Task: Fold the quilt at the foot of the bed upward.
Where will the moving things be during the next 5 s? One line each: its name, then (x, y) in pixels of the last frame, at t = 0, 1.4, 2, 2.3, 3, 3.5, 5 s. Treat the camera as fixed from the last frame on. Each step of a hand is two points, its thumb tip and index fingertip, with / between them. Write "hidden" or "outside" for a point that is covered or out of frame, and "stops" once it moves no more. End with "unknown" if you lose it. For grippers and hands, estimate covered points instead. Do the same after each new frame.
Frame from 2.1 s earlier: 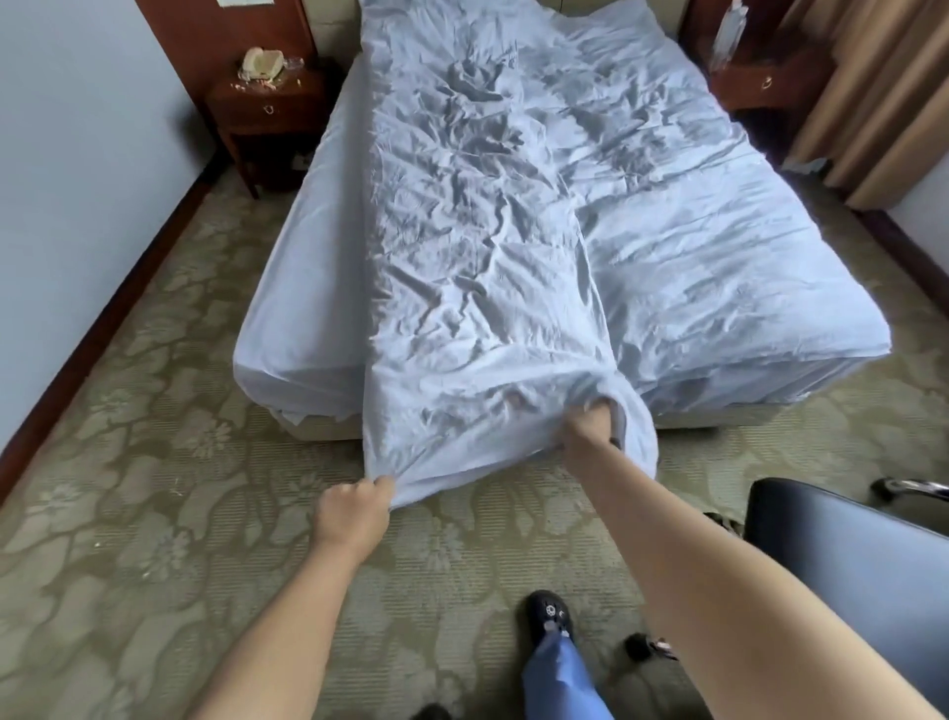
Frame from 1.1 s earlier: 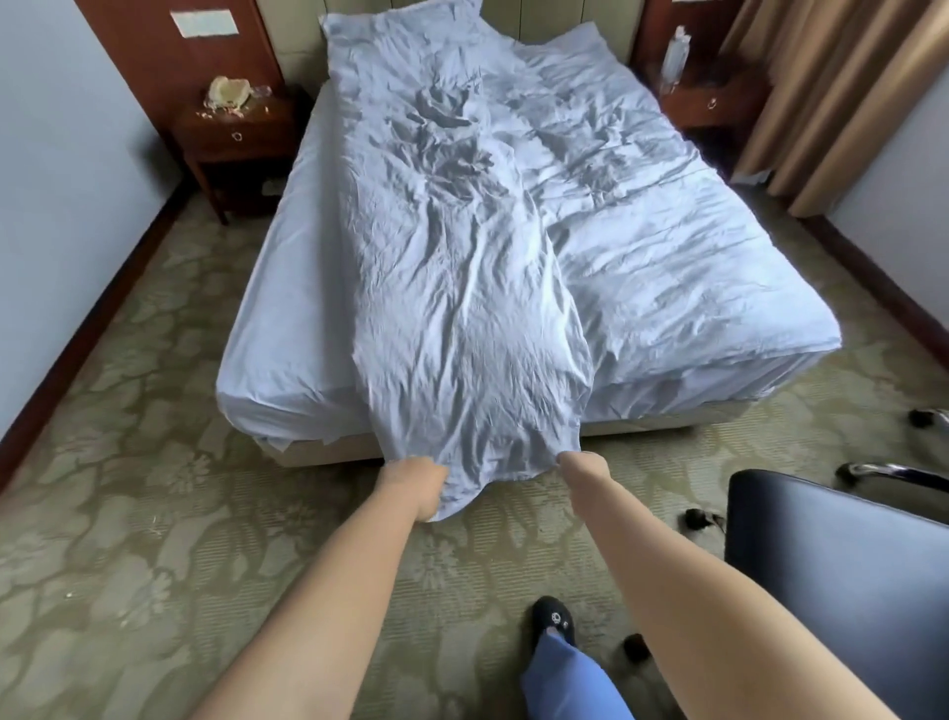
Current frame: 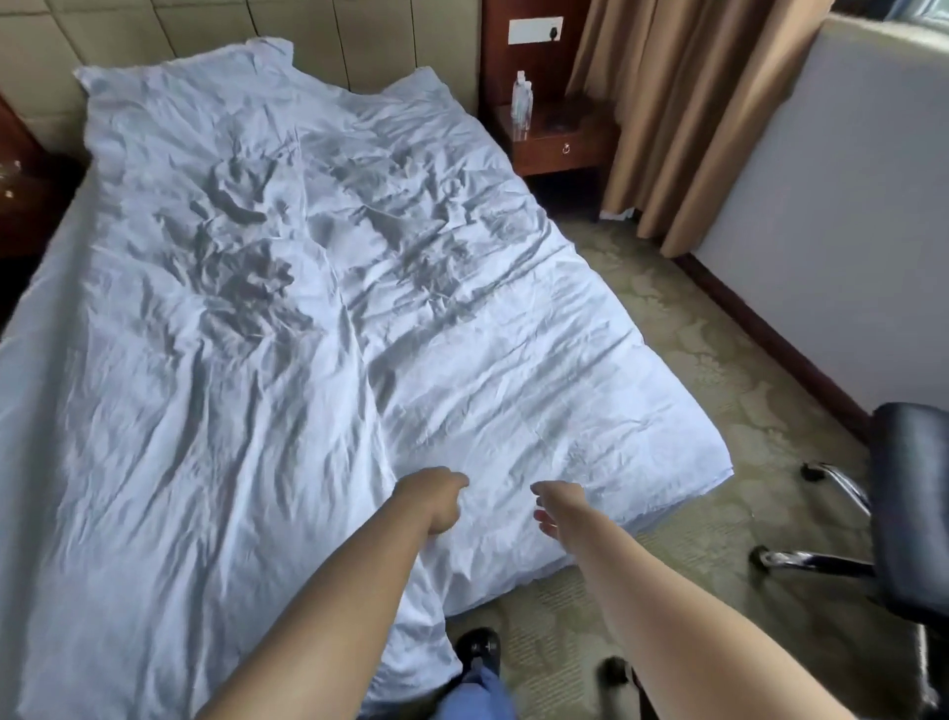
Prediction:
white quilt: (334, 304) (451, 340) (409, 272) (412, 283) (395, 296) (397, 277) (349, 315)
left hand: (453, 494)/(470, 469) (677, 473)/(669, 435) (692, 370)/(715, 375) (716, 447)/(699, 446) (677, 346)/(643, 336) (642, 360)/(653, 359) (467, 402)/(478, 386)
right hand: (534, 492)/(530, 497) (710, 456)/(716, 454) (720, 354)/(695, 386) (752, 366)/(754, 370) (678, 424)/(642, 400) (712, 362)/(673, 399) (525, 399)/(529, 393)

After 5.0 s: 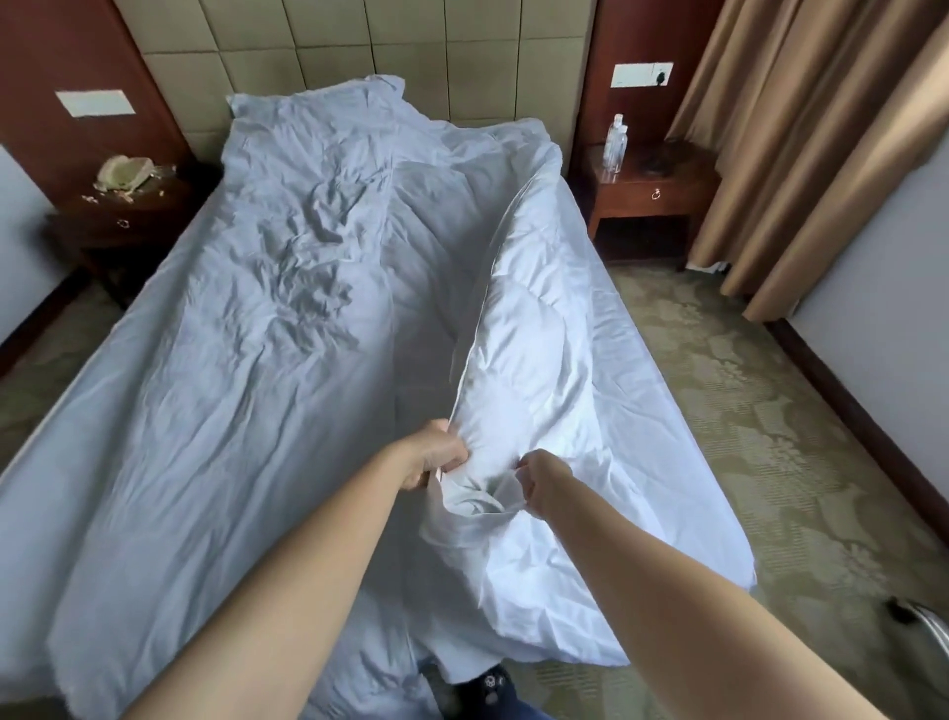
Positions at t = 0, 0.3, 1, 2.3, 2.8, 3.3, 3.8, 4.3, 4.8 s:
white quilt: (393, 341) (384, 342) (379, 339) (379, 319) (354, 332) (318, 321) (280, 320) (269, 314) (268, 325)
left hand: (453, 465)/(469, 450) (394, 465)/(410, 455) (327, 517)/(322, 501) (240, 476)/(243, 475) (179, 492)/(165, 501) outside outside outside outside
right hand: (524, 469)/(525, 464) (428, 406)/(420, 403) (265, 574)/(269, 587) (178, 585)/(198, 567) (156, 608)/(170, 599) outside outside outside outside

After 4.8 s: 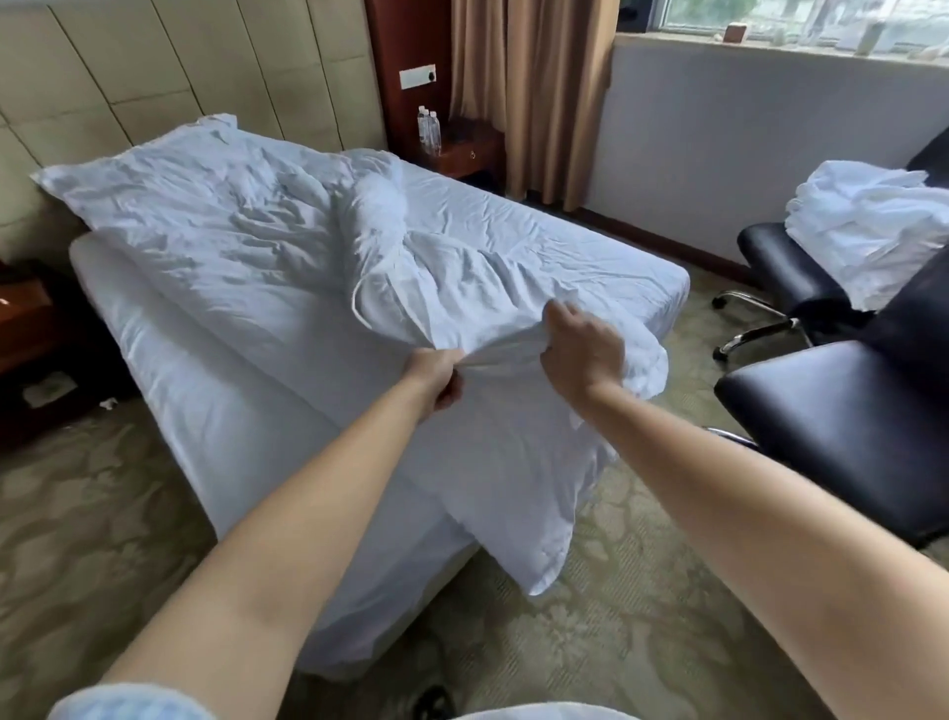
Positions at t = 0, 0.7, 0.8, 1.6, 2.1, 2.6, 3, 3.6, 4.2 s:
white quilt: (371, 275) (383, 286) (386, 284) (387, 290) (400, 295) (400, 295) (400, 295) (431, 324) (480, 316)
left hand: (464, 353)/(461, 363) (461, 448)/(461, 460) (455, 528)/(458, 534) (451, 519)/(448, 521) (447, 521)/(451, 523) (493, 509)/(497, 512) (495, 517)/(475, 503) (474, 499)/(460, 506) (586, 480)/(583, 473)
right hand: (561, 335)/(551, 322) (563, 469)/(531, 422) (555, 575)/(525, 534) (542, 508)/(516, 487) (536, 590)/(530, 548) (549, 575)/(534, 536) (594, 547)/(565, 524) (554, 498)/(531, 493) (648, 506)/(595, 455)

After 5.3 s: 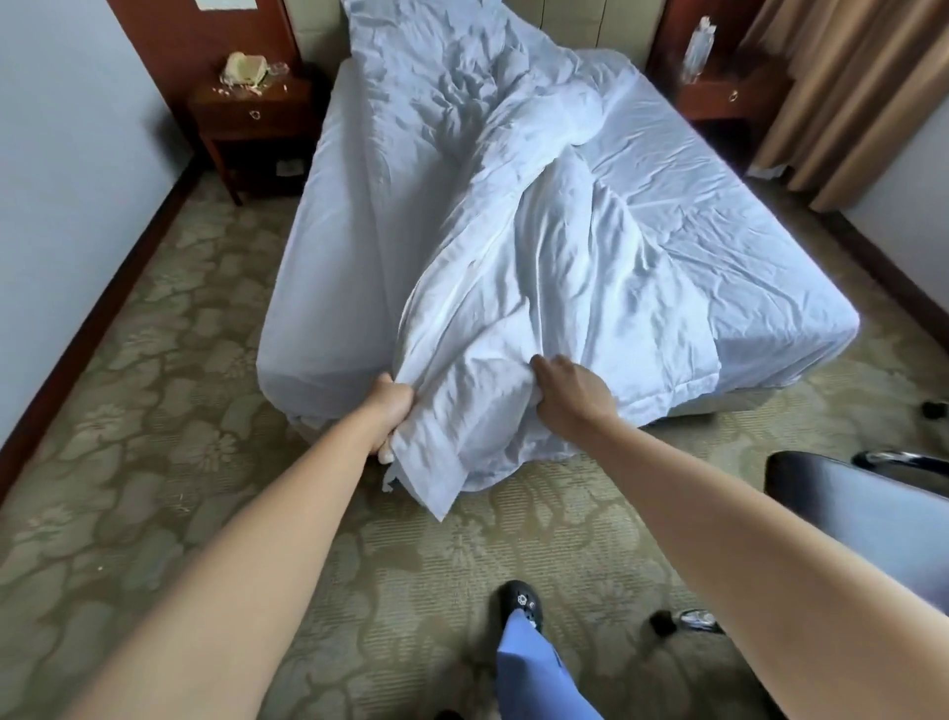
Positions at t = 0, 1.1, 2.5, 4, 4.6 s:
white quilt: (519, 215) (519, 158) (488, 136) (417, 134) (406, 121)
left hand: (416, 389)/(409, 381) (423, 334)/(433, 333) (471, 227)/(494, 238) (334, 216)/(349, 226) (314, 200)/(338, 220)
right hand: (548, 391)/(540, 372) (491, 330)/(479, 312) (462, 259)/(472, 261) (345, 285)/(359, 281) (327, 250)/(344, 250)

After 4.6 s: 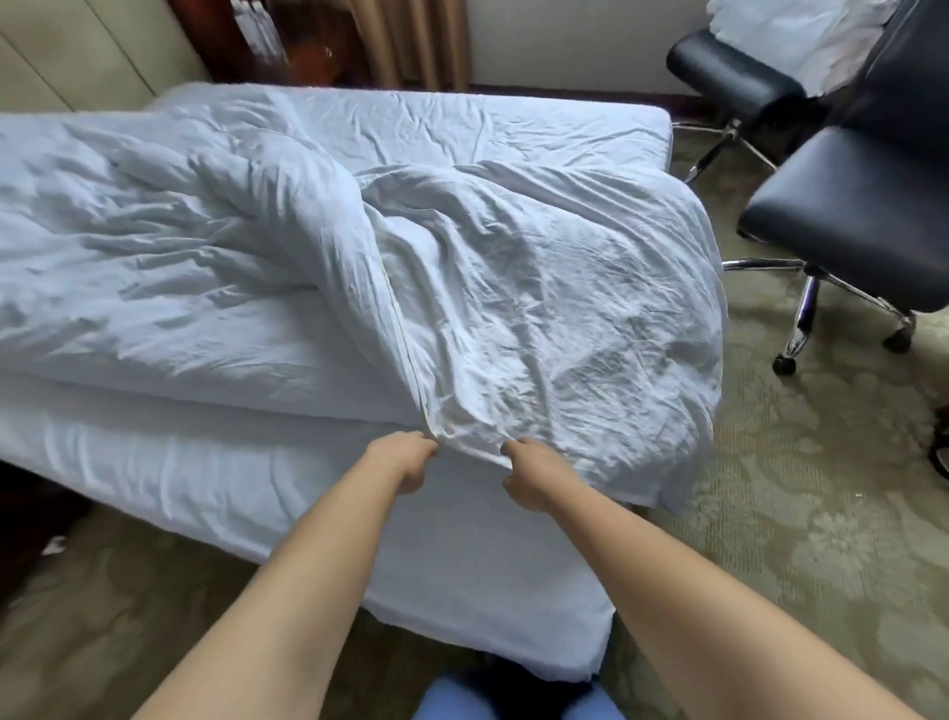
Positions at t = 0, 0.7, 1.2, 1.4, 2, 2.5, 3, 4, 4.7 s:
white quilt: (341, 275) (275, 259) (275, 259) (322, 234) (281, 228) (110, 245) (136, 290) (204, 249) (153, 231)
left hand: (407, 465)/(438, 448) (263, 384)/(303, 373) (317, 313)/(348, 303) (348, 293)/(387, 273) (292, 300)/(309, 300) (191, 335)/(228, 320) (174, 415)/(204, 406) (210, 302)/(243, 298) (126, 287)/(156, 282)
right hand: (514, 475)/(506, 453) (341, 408)/(359, 384) (366, 335)/(398, 315) (364, 323)/(399, 316) (339, 342)/(341, 324) (269, 365)/(277, 359) (252, 440)/(268, 423) (211, 344)/(248, 339) (166, 329)/(182, 324)

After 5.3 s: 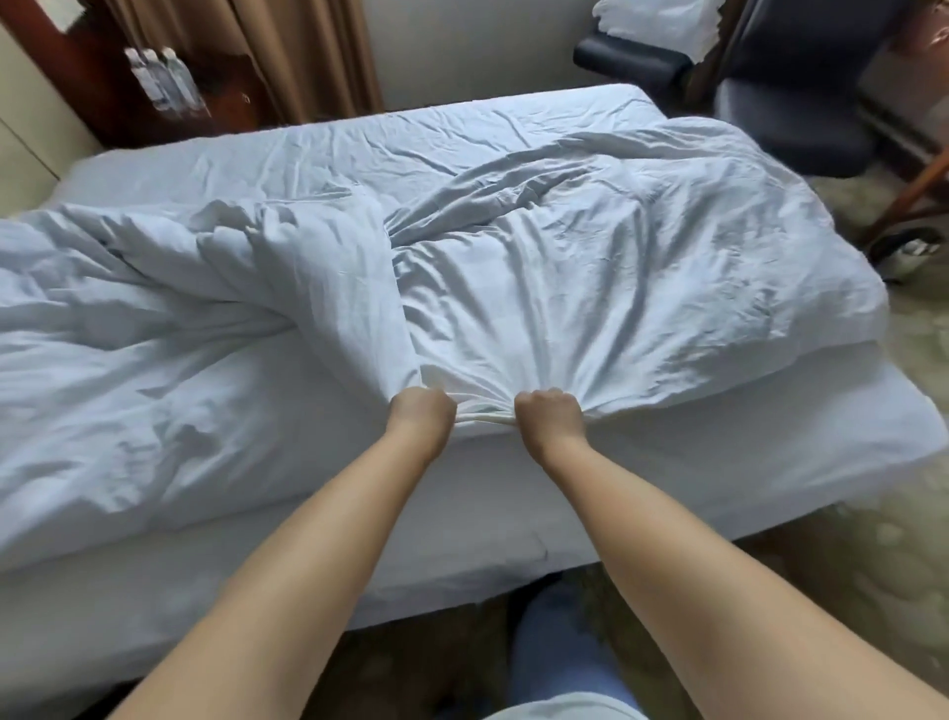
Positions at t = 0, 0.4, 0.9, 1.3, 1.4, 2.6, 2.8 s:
white quilt: (393, 319) (400, 334) (405, 292) (386, 263) (383, 264) (226, 333) (194, 343)
left hand: (420, 424)/(437, 414) (414, 467)/(429, 449) (384, 370)/(404, 361) (373, 296)/(396, 286) (379, 282)/(400, 276) (169, 528)/(209, 461) (167, 482)/(200, 439)
right hand: (547, 415)/(528, 402) (534, 472)/(516, 450) (439, 397)/(440, 390) (369, 330)/(391, 323) (357, 324)/(377, 320) (301, 466)/(300, 444) (262, 464)/(262, 450)

